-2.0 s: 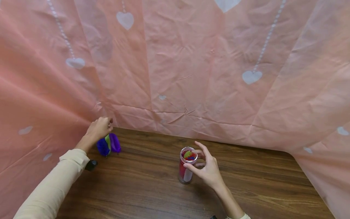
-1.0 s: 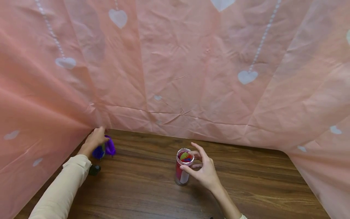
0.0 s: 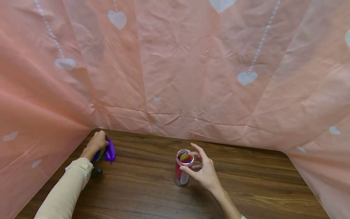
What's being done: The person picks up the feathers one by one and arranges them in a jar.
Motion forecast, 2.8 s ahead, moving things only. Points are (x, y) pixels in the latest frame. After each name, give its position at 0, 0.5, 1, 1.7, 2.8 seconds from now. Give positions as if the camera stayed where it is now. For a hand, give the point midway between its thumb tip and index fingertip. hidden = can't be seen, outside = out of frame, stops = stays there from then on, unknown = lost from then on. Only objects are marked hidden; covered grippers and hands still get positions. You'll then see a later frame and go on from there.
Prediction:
purple feather: (110, 151) (110, 152) (109, 151) (111, 148) (124, 145)
left hand: (111, 142) (112, 141) (110, 137) (111, 132) (128, 128)

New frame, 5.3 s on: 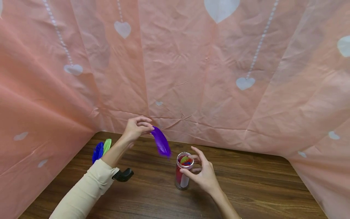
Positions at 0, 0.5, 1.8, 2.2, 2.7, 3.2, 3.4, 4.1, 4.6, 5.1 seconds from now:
purple feather: (161, 142) (167, 141) (183, 150) (184, 157) (185, 161) stops
left hand: (156, 125) (160, 123) (180, 132) (185, 142) (190, 150) (192, 154) (193, 156) (186, 151) (154, 138) (132, 139)

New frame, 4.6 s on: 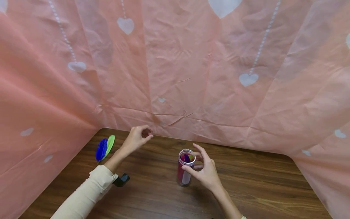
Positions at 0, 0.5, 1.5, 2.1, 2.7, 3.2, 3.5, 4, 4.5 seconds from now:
blue feather: (102, 150) (102, 150) (102, 150) (103, 149) (103, 150) (105, 154) (104, 154) (101, 151) (109, 143)
left hand: (156, 135) (135, 136) (111, 139) (110, 142) (105, 144) (103, 146) (102, 144) (103, 138) (108, 131)

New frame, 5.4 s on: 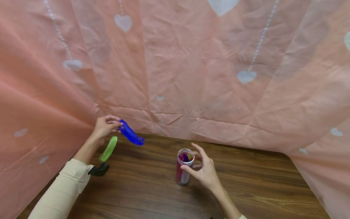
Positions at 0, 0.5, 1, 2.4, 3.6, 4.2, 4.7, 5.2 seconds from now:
blue feather: (131, 134) (139, 132) (148, 133) (173, 136) (183, 148) (185, 154) (186, 156) (187, 157)
left hand: (125, 123) (133, 120) (142, 120) (167, 120) (183, 134) (189, 144) (191, 148) (195, 150)

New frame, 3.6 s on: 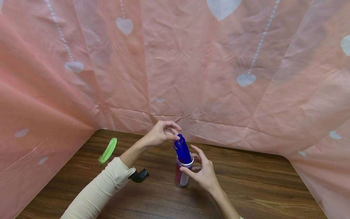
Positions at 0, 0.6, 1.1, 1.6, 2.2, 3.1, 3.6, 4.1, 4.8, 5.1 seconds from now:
blue feather: (183, 150) (185, 156) (186, 158) stops
left hand: (183, 136) (188, 146) (191, 150) (194, 152) (192, 149) (175, 143) (156, 139) (142, 137) (133, 138) (129, 138)

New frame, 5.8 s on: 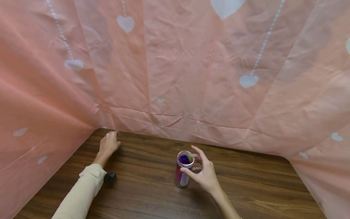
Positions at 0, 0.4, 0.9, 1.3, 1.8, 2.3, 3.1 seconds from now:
light green feather: hidden hidden (108, 154) (108, 154) (108, 156) (109, 154) (123, 152)
left hand: (122, 139) (119, 141) (116, 142) (114, 142) (114, 141) (115, 138) (124, 135)

